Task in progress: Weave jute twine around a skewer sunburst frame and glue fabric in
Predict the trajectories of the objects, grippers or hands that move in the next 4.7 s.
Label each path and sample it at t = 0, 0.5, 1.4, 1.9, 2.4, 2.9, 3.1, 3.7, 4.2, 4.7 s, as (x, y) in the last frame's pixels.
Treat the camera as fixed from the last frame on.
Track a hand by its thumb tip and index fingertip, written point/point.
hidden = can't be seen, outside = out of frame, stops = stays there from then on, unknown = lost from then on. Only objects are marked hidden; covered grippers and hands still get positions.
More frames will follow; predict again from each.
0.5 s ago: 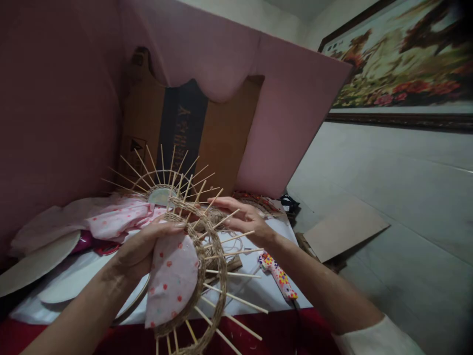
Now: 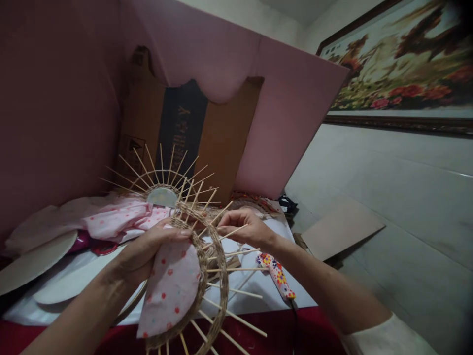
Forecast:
skewer sunburst frame with pink dotted fabric: (185, 286) (188, 290) (189, 297) (188, 300) (186, 302) (186, 301) (187, 300) (188, 306) (186, 305) (188, 310)
jute twine strand: (218, 227) (221, 217) (221, 210) (210, 216) (218, 210) (219, 210) (221, 208) (205, 217) (214, 202) (195, 223)
left hand: (192, 235)/(190, 238) (198, 240)/(208, 226) (202, 246)/(214, 225) (208, 255)/(218, 238) (205, 257)/(215, 243) (204, 258)/(219, 240) (204, 257)/(219, 237) (207, 261)/(219, 230) (206, 263)/(221, 235) (214, 266)/(225, 247)
right hand: (215, 231)/(223, 235) (219, 214)/(222, 216) (215, 204)/(221, 206) (204, 215)/(217, 213) (212, 201)/(222, 202) (218, 205)/(221, 208) (220, 199)/(222, 203) (200, 219)/(204, 221) (210, 193)/(219, 197) (186, 221)/(197, 222)

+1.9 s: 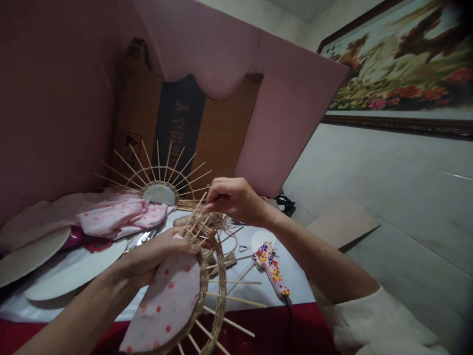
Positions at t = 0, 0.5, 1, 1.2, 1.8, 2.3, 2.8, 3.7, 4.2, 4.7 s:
skewer sunburst frame with pink dotted fabric: (182, 297) (180, 298) (180, 298) (181, 297) (182, 303) (180, 302) (182, 306) (182, 302) (184, 298) (188, 292)
jute twine strand: (205, 213) (213, 207) (215, 208) (217, 205) (201, 215) (210, 199) (190, 220) (208, 215) (209, 213) (207, 219)
left hand: (203, 252)/(214, 235) (200, 254)/(210, 240) (199, 255)/(214, 237) (199, 254)/(215, 234) (201, 258)/(215, 228) (201, 260)/(217, 233) (209, 263)/(221, 244) (202, 258)/(217, 232) (204, 255)/(216, 225) (207, 244)/(206, 215)
right hand: (199, 212)/(212, 210) (208, 198)/(218, 199) (214, 202)/(218, 205) (216, 197)/(218, 200) (196, 216)/(200, 218) (207, 190)/(216, 194) (181, 217)/(193, 219) (200, 217)/(210, 218) (205, 211)/(215, 213) (203, 222)/(210, 225)

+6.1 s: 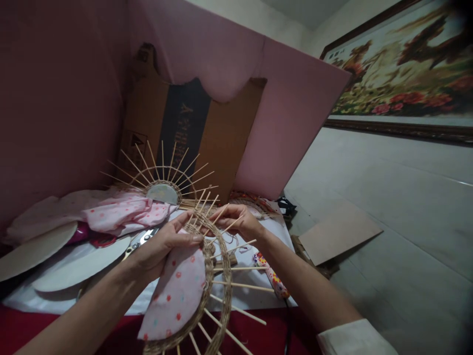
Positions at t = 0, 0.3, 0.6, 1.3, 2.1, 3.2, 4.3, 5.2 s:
skewer sunburst frame with pink dotted fabric: (189, 289) (192, 286) (193, 284) (199, 299) (206, 298) (203, 301) (205, 304) (206, 310)
jute twine strand: (212, 219) (222, 222) (228, 229) (239, 258) (240, 266) (239, 254) (231, 245) (207, 234)
left hand: (205, 240)/(206, 216) (204, 236)/(205, 211) (205, 236)/(206, 220) (211, 248)/(212, 231) (211, 246)/(211, 232) (208, 238)/(202, 236) (208, 235)/(199, 234) (209, 239)/(204, 236)
right hand: (217, 221)/(213, 218) (222, 222)/(223, 222) (229, 228)/(230, 230) (238, 253)/(237, 257) (237, 260)/(233, 257) (243, 257)/(233, 251) (278, 231)/(267, 221) (208, 235)/(208, 235)

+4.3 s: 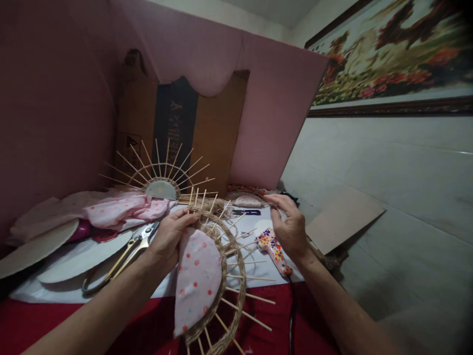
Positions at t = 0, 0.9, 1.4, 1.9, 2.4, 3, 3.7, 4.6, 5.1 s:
skewer sunburst frame with pink dotted fabric: (207, 279) (209, 283) (209, 284) (211, 286) (211, 279) (192, 265) (198, 278) stops
floral hot glue gun: (271, 248) (271, 248) (271, 248) (271, 248) (271, 243) (307, 221) (226, 227) (221, 223) (221, 227)
jute twine strand: (229, 223) (204, 216) (205, 217) (205, 218) (202, 215) (184, 203) (196, 211) stops
left hand: (205, 215)/(197, 216) (206, 218)/(202, 217) (207, 219)/(199, 223) (208, 221)/(201, 223) (204, 216)/(199, 213) (188, 205)/(185, 201) (197, 210)/(195, 211) stops
right hand: (274, 207)/(262, 198) (205, 216)/(206, 217) (203, 220)/(208, 223) (204, 221)/(206, 222) (267, 258)/(277, 240) (301, 220)/(300, 226) (215, 242)/(229, 259) (211, 239)/(214, 253) (211, 244)/(211, 257)

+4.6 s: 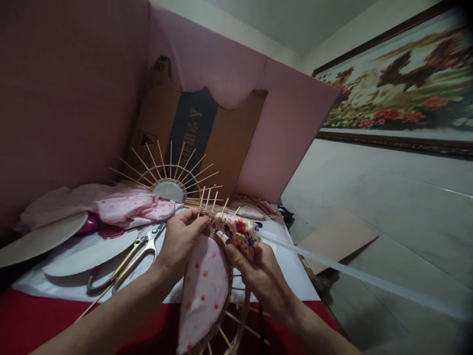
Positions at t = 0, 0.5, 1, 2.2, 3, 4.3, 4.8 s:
floral hot glue gun: (238, 233) (237, 237) (238, 239) (235, 257) (237, 260) (232, 261) (231, 261)
right hand: (227, 248)/(226, 262) (227, 253)/(224, 266) (229, 255)/(222, 252) (249, 265)/(235, 241) (250, 270)/(239, 239) (247, 268)/(235, 240) (241, 266)/(234, 239)

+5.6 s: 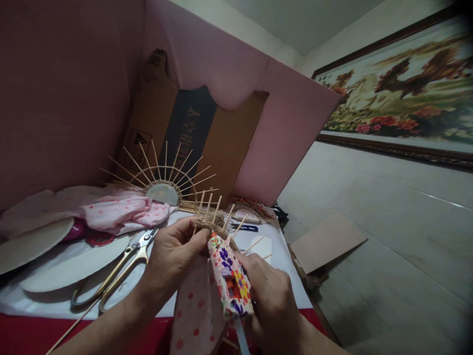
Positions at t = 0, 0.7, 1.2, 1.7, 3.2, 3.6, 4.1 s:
skewer sunburst frame with pink dotted fabric: (204, 303) (203, 303) (208, 301) (208, 304) (186, 209) (205, 217) (201, 224)
floral hot glue gun: (231, 276) (228, 274) (254, 261) (251, 254) (303, 224) (251, 227) (216, 216)
left hand: (214, 230)/(213, 235) (215, 230)/(213, 235) (212, 226)/(212, 237) (213, 231)/(214, 233) (149, 197)/(142, 192) (186, 226)/(174, 217) (173, 231)/(174, 231)
right hand: (236, 290)/(228, 258) (239, 283)/(230, 253) (242, 278)/(239, 263) (243, 273)/(229, 277) (294, 244)/(290, 262) (247, 239)/(250, 259) (208, 218)/(212, 234)

